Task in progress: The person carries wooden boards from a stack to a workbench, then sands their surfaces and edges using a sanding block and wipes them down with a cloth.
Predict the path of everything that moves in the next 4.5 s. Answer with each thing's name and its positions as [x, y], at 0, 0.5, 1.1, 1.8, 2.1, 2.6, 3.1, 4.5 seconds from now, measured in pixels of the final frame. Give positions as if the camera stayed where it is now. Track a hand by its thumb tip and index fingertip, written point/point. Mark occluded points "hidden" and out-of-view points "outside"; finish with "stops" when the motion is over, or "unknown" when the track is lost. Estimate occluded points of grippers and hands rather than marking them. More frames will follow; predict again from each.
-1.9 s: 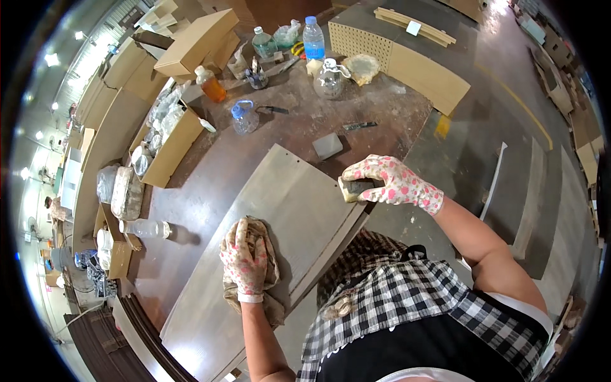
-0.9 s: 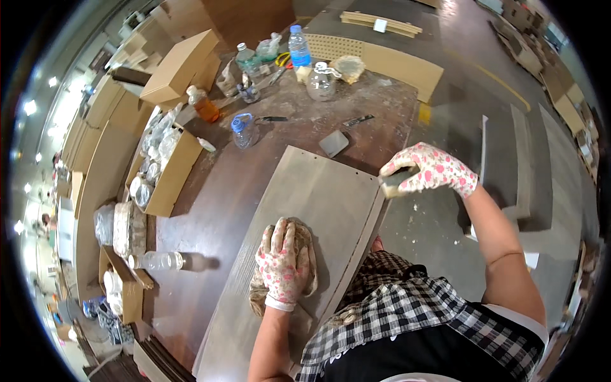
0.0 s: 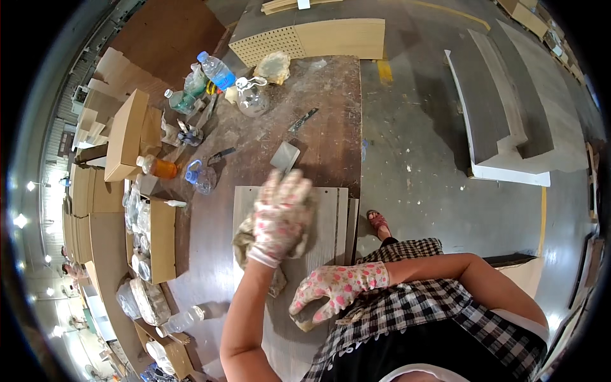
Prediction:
beige wiping cloth: [263, 239] [244, 245] [256, 285] [256, 291] [259, 313] [263, 360] [256, 348] [255, 338]
sanding block: [308, 314] [307, 311] [360, 170] [347, 239] [350, 191] [334, 269] [324, 341] [327, 380]
left hand: [310, 208]/[312, 183] [237, 216]/[227, 199] [241, 258]/[228, 247] [239, 267]/[227, 255] [240, 295]/[228, 284] [237, 354]/[226, 351] [230, 341]/[221, 339] [237, 337]/[225, 334]
right hand: [318, 321]/[295, 312] [316, 318]/[292, 307] [360, 180]/[357, 156] [358, 254]/[343, 244] [349, 215]/[340, 201] [341, 279]/[331, 268] [333, 337]/[316, 333] [336, 375]/[321, 381]

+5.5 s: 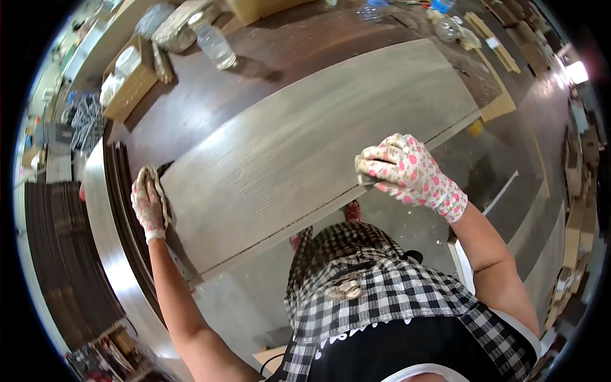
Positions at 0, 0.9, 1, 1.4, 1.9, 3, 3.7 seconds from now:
beige wiping cloth: [160, 199] [188, 197] [183, 196] [129, 200] [276, 190] [322, 154] [215, 239]
sanding block: [368, 174] [396, 156] [398, 154] [410, 147] [439, 115] [379, 106] [406, 99]
left hand: [148, 180]/[144, 169] [172, 168]/[169, 154] [168, 172]/[165, 158] [117, 191]/[111, 175] [273, 190]/[263, 162] [369, 197]/[392, 166] [241, 260]/[238, 241]
right hand: [380, 185]/[361, 167] [243, 267]/[234, 263] [283, 249]/[266, 243] [417, 156]/[407, 145] [443, 123]/[434, 104] [388, 102]/[373, 94] [414, 88]/[402, 81]

